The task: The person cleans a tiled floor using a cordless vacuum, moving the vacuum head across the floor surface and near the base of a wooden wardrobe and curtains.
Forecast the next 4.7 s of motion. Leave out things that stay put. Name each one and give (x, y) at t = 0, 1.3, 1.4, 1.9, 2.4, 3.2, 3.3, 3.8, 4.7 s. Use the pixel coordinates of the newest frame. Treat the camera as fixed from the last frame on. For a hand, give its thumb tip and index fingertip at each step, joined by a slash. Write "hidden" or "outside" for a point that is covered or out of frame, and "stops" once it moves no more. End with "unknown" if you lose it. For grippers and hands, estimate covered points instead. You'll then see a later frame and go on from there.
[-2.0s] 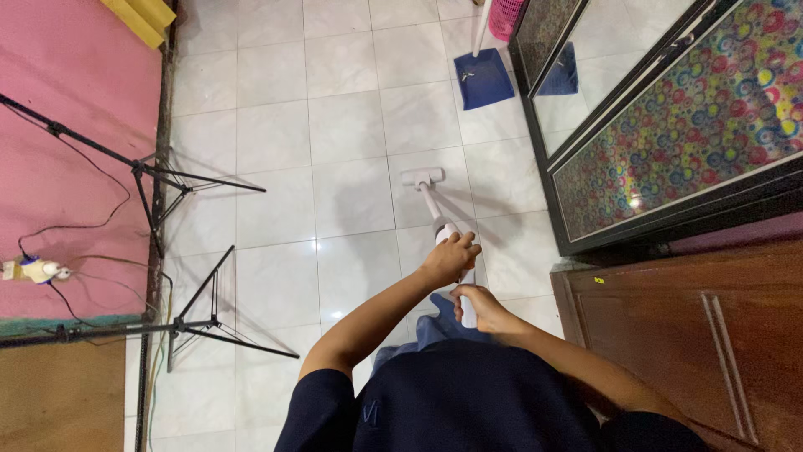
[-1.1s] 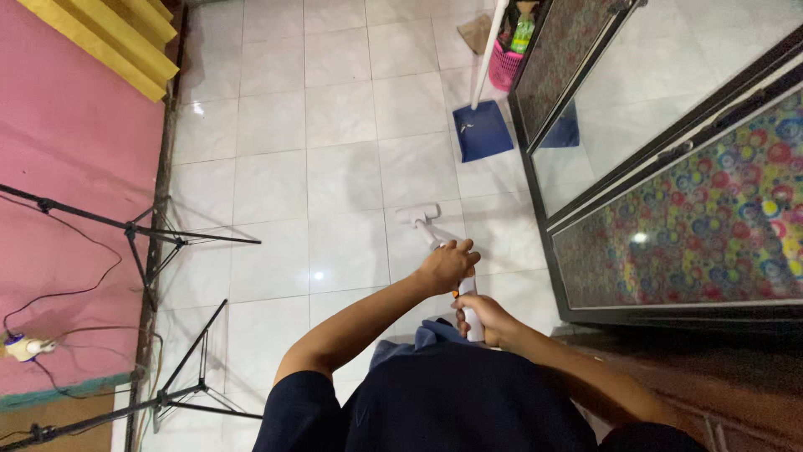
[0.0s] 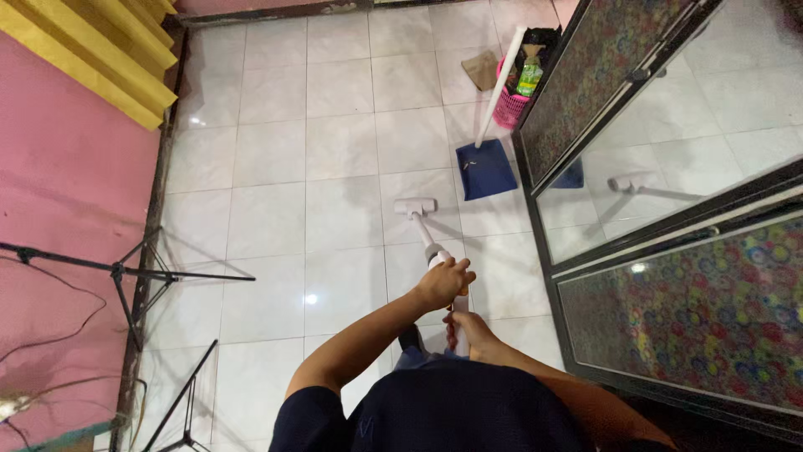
white cordless stick vacuum: (435, 254) (427, 173) (428, 163) (430, 151) (421, 134) (401, 91) (400, 88) (402, 70) (405, 21)
left hand: (459, 291)/(470, 277) (447, 204)/(456, 193) (445, 193)/(455, 181) (450, 177)/(458, 164) (441, 159)/(449, 147) (419, 117)/(424, 109) (419, 114)/(423, 108) (421, 92)/(426, 85) (421, 43)/(426, 35)
right hand: (451, 317)/(447, 322) (438, 227)/(435, 230) (437, 217)/(433, 221) (441, 202)/(442, 205) (435, 184)/(438, 188) (407, 133)/(411, 139) (406, 135)/(408, 142) (409, 116)/(412, 121) (411, 63)/(414, 67)

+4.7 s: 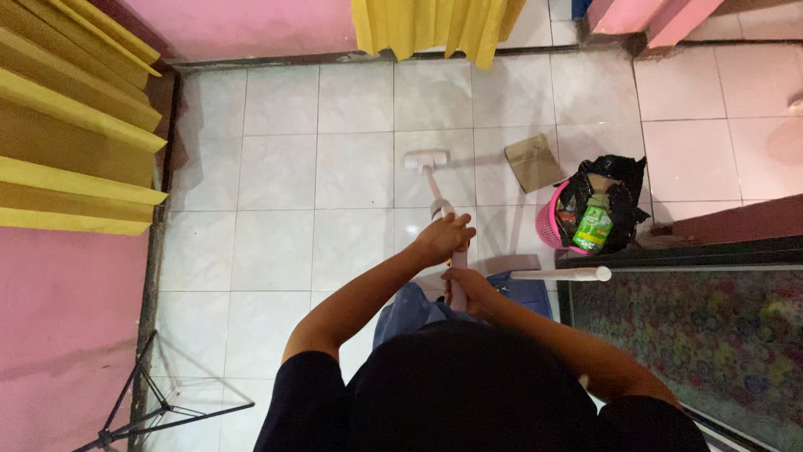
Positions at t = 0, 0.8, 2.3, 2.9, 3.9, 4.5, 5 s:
white cordless stick vacuum: (442, 210) (430, 149) (452, 89) (447, 72) (441, 89) (426, 87) (373, 103)
left hand: (459, 249)/(468, 237) (440, 191)/(456, 175) (481, 115)/(480, 105) (482, 93)/(481, 82) (483, 82)/(472, 65) (470, 87)/(450, 56) (421, 103)/(402, 78)
right hand: (444, 276)/(447, 279) (431, 216)/(433, 221) (478, 157)/(483, 162) (495, 121)/(500, 125) (518, 87)/(525, 86) (486, 90)/(489, 94) (439, 109)/(442, 110)

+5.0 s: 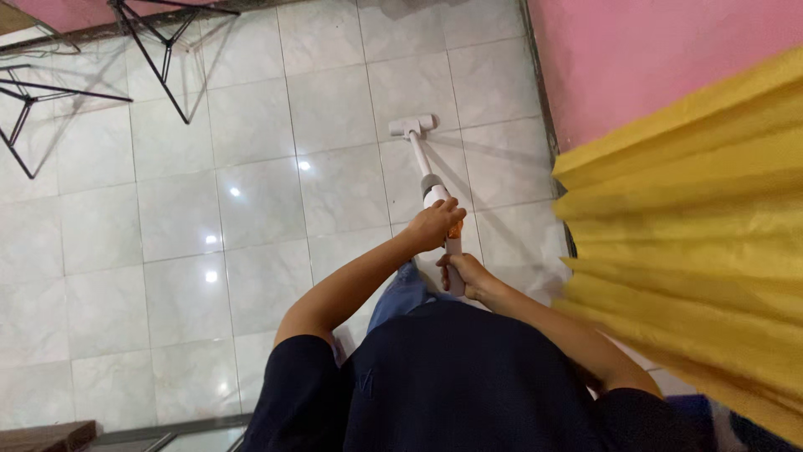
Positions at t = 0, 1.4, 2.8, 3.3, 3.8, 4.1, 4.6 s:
white cordless stick vacuum: (433, 187) (392, 52) outside outside outside outside outside
left hand: (441, 241)/(462, 215) (405, 99)/(423, 75) outside outside outside outside outside
right hand: (440, 261)/(441, 265) (404, 126)/(403, 130) (398, 26)/(394, 30) outside outside (483, 4)/(486, 8) outside

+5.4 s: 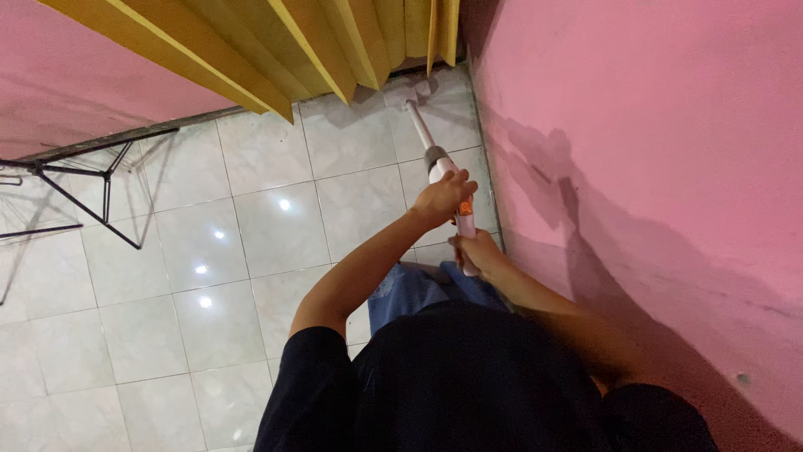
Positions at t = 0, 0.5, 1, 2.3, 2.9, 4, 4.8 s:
white cordless stick vacuum: (438, 159) (488, 168) (486, 149) (381, 245) (394, 305) (341, 365) (451, 381)
left hand: (452, 210)/(472, 189) (513, 211)/(531, 188) (499, 195)/(516, 180) (407, 286)/(421, 267) (412, 350)/(429, 331) (360, 407)/(378, 390) (479, 418)/(495, 408)
right hand: (450, 240)/(454, 242) (508, 239)/(509, 239) (493, 227)/(497, 228) (408, 318)/(406, 317) (422, 378)/(419, 378) (361, 447)/(361, 447) outside

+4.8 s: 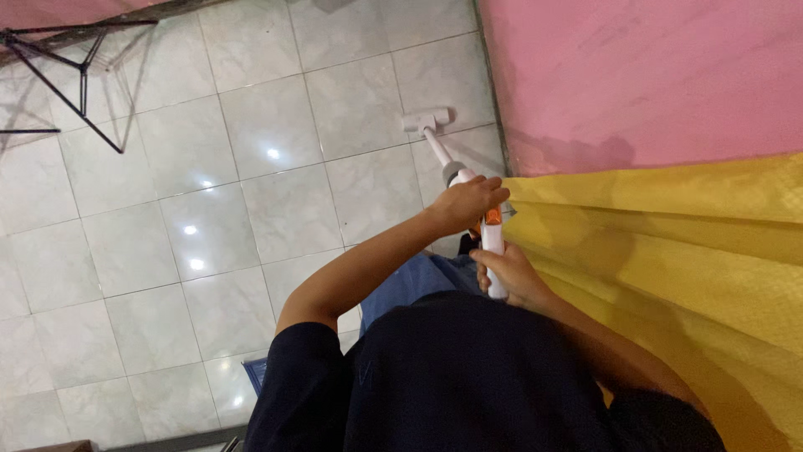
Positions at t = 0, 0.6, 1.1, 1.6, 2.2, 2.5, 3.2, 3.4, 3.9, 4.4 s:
white cordless stick vacuum: (455, 175) (510, 153) (508, 142) (474, 172) (432, 188) (403, 178) (328, 195) (303, 191) (292, 190) (261, 201)
left hand: (485, 218)/(502, 198) (528, 195)/(552, 175) (513, 199)/(543, 176) (503, 227)/(519, 195) (470, 227)/(476, 197) (452, 208)/(450, 178) (383, 185)/(367, 169) (356, 180)/(335, 162) (337, 164)/(327, 158) (303, 177)/(292, 173)
right hand: (474, 255)/(477, 251) (531, 232)/(528, 221) (515, 223)/(521, 229) (513, 253)/(514, 250) (489, 250)/(487, 245) (474, 229)/(473, 225) (413, 197)/(412, 193) (385, 187)/(385, 185) (370, 181)/(371, 178) (345, 182)/(321, 187)

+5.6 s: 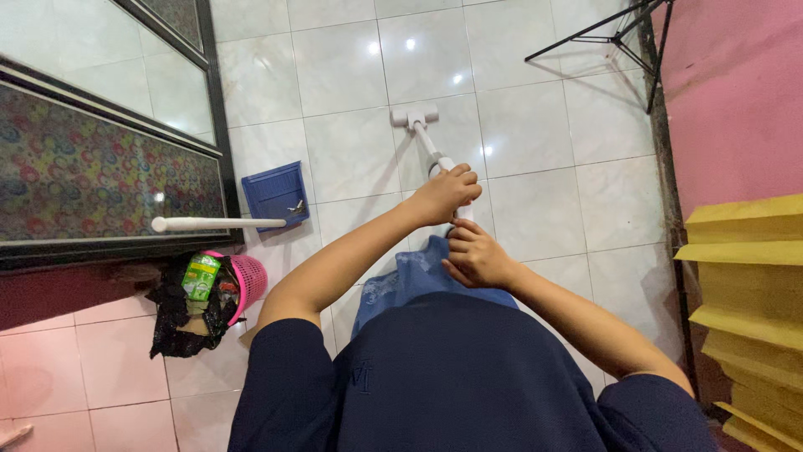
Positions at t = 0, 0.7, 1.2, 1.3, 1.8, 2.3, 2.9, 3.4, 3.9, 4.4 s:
white cordless stick vacuum: (440, 164) (435, 33) outside outside outside outside outside outside outside outside
left hand: (467, 205)/(467, 199) (461, 80)/(465, 72) (458, 47)/(462, 37) (457, 41)/(461, 30) outside outside outside outside outside outside
right hand: (444, 263)/(455, 262) (441, 125)/(452, 125) (440, 85)/(452, 87) (441, 75)/(452, 77) (433, 15)/(444, 14) outside outside outside outside outside

